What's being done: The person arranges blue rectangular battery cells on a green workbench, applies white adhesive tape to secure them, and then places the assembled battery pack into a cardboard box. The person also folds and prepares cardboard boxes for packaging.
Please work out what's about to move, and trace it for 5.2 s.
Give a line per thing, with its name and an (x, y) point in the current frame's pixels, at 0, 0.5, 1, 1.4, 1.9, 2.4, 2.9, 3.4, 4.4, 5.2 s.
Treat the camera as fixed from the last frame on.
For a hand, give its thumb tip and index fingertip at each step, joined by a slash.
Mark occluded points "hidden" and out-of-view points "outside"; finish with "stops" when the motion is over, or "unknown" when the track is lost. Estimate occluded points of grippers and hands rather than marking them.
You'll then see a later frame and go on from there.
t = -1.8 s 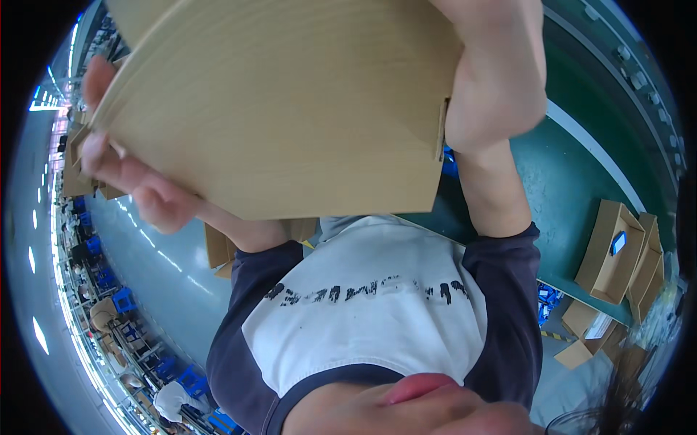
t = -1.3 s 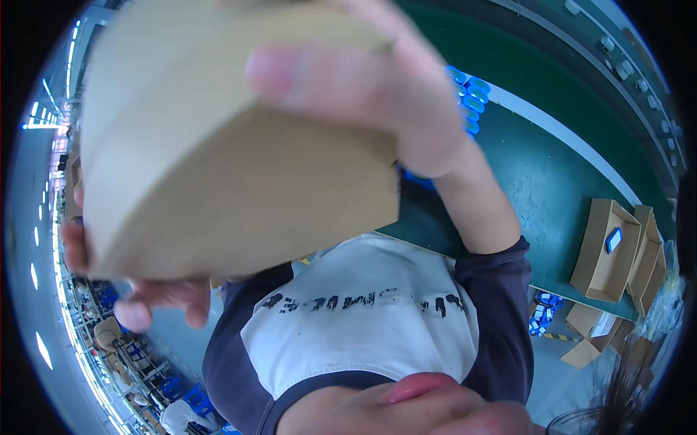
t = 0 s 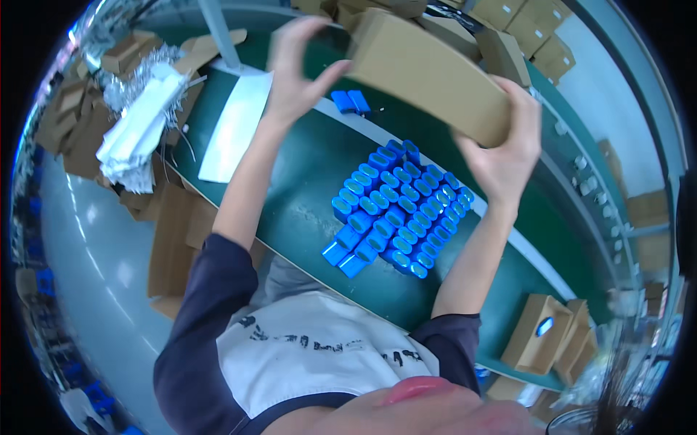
small cardboard box: (430, 78) outside (405, 0) hidden hidden hidden hidden hidden hidden hidden
cluster of blue battery cells: (401, 209) (401, 209) (401, 209) (401, 209) (404, 212) (389, 194) (318, 154) (353, 168) (319, 172) (341, 226)
pair of blue battery cells: (351, 101) (370, 103) (370, 109) (344, 148) (338, 165) (338, 165) (338, 165) (280, 183) (265, 186) (267, 204)
blue battery cell: hidden hidden hidden hidden hidden hidden hidden hidden (372, 265) (391, 286)
blue battery cell: hidden hidden hidden hidden hidden hidden hidden hidden (370, 241) (382, 267)
left hand: (348, 81)/(333, 35) (382, 112)/(374, 103) (383, 119)/(383, 88) (353, 157)/(364, 137) (348, 262)/(370, 205) (398, 271)/(420, 259) (404, 246)/(412, 210) (293, 197)/(278, 165) (316, 215)/(297, 166) (382, 304)/(393, 275)
right hand: (466, 126)/(493, 83) (487, 24)/(489, 4) (456, 110)/(451, 115) (466, 202)/(472, 179) (479, 173)/(460, 154) (386, 122)/(356, 127) (286, 99)/(269, 121) (346, 91)/(330, 93) (326, 66)/(304, 78) (417, 272)/(429, 251)

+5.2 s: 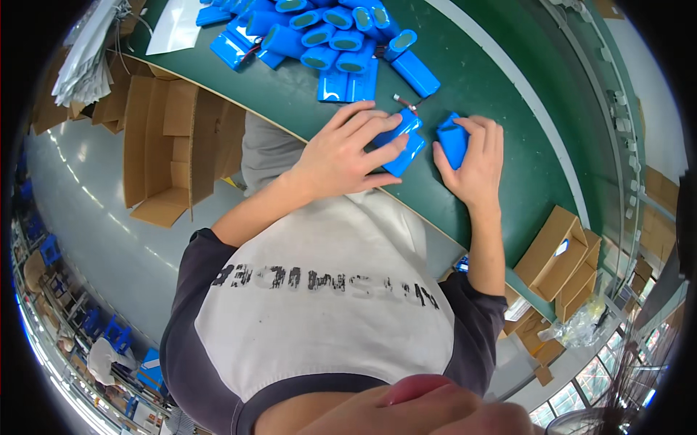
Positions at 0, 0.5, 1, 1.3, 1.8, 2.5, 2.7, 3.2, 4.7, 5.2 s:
row of blue battery cells: (454, 139) (469, 129) (472, 131) (464, 131) (464, 140) (441, 132) (441, 133) (449, 134) (505, 149) (517, 168)
blue battery cell: (405, 154) (428, 146) (439, 142) (437, 140) hidden hidden hidden hidden hidden hidden
blue battery cell: (394, 128) (403, 139) (394, 136) (412, 134) hidden hidden hidden hidden hidden hidden
pair of blue battery cells: (347, 83) (347, 83) (347, 83) (347, 83) (347, 83) (350, 93) (359, 112) (391, 167) hidden hidden
left hand: (391, 178)/(409, 140) (400, 165)/(423, 129) (394, 132)/(411, 122) (424, 166)/(460, 129) (445, 163)/(466, 121) (356, 151)/(377, 115) (367, 177)/(387, 146) (398, 193)/(403, 165) (480, 154)/(507, 122) (490, 165)/(518, 143)
right hand: (437, 143)/(456, 119) (445, 143)/(453, 105) (423, 155)/(426, 147) (450, 112)/(452, 103) (442, 155)/(469, 106) (430, 156)/(426, 123) (432, 156)/(430, 122) (440, 158)/(439, 125) (484, 170)/(515, 129) (500, 177)/(532, 153)

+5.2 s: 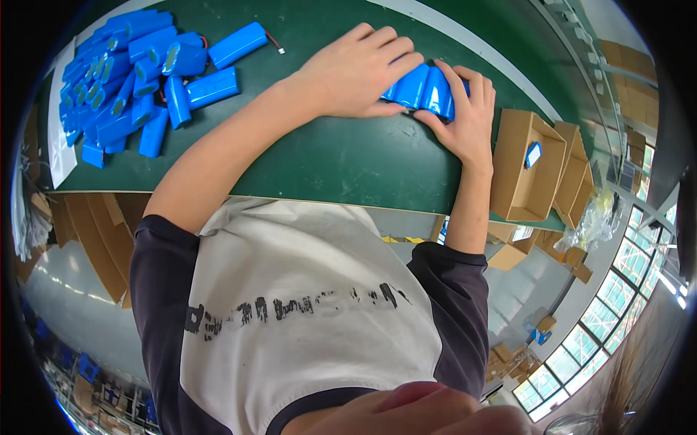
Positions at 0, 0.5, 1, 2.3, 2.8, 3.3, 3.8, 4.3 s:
row of blue battery cells: (425, 89) (429, 43) (441, 47) (425, 40) stops
blue battery cell: (239, 45) (239, 45) (239, 45) (304, 105) (288, 72) (271, 107) (305, 112) (306, 109)
blue battery cell: (211, 88) (211, 88) (211, 88) (246, 137) (260, 139) (258, 125) (285, 109) (284, 106)
blue battery cell: hidden hidden (156, 131) (156, 131) (156, 131) (158, 130) (237, 123) (236, 124)
left hand: (395, 102)/(415, 60) (410, 59)/(426, 15) (411, 49)/(421, 15) (255, 136)/(249, 111) (268, 151)/(276, 116) (179, 144)/(157, 130) (217, 115)/(202, 97) (215, 146)/(209, 126)
right hand: (416, 108)/(441, 63) (429, 56)/(444, 22) (458, 58)/(464, 27) (314, 95)/(296, 76) (318, 93)/(298, 69) (299, 155)/(259, 125) (307, 125)/(291, 94) (307, 123)/(292, 95)

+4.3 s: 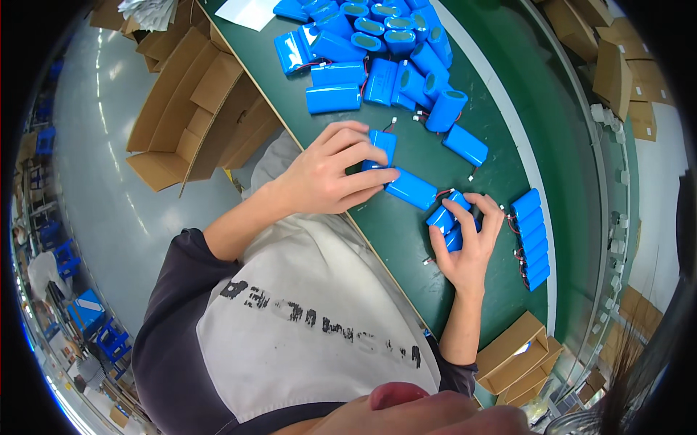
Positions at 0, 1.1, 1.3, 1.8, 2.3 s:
blue battery cell: (379, 152) (368, 161) stops
blue battery cell: (380, 83) (407, 109) (409, 109) (411, 107) (397, 102)
left hand: (373, 176)/(393, 166) (400, 139)/(425, 117) (401, 141)/(426, 121) (402, 144)/(427, 119) (384, 141)/(420, 106)
right hand: (433, 227)/(447, 204) (435, 227)/(446, 203) (420, 233)/(433, 198) (420, 225)/(421, 196) (419, 226)/(422, 197)

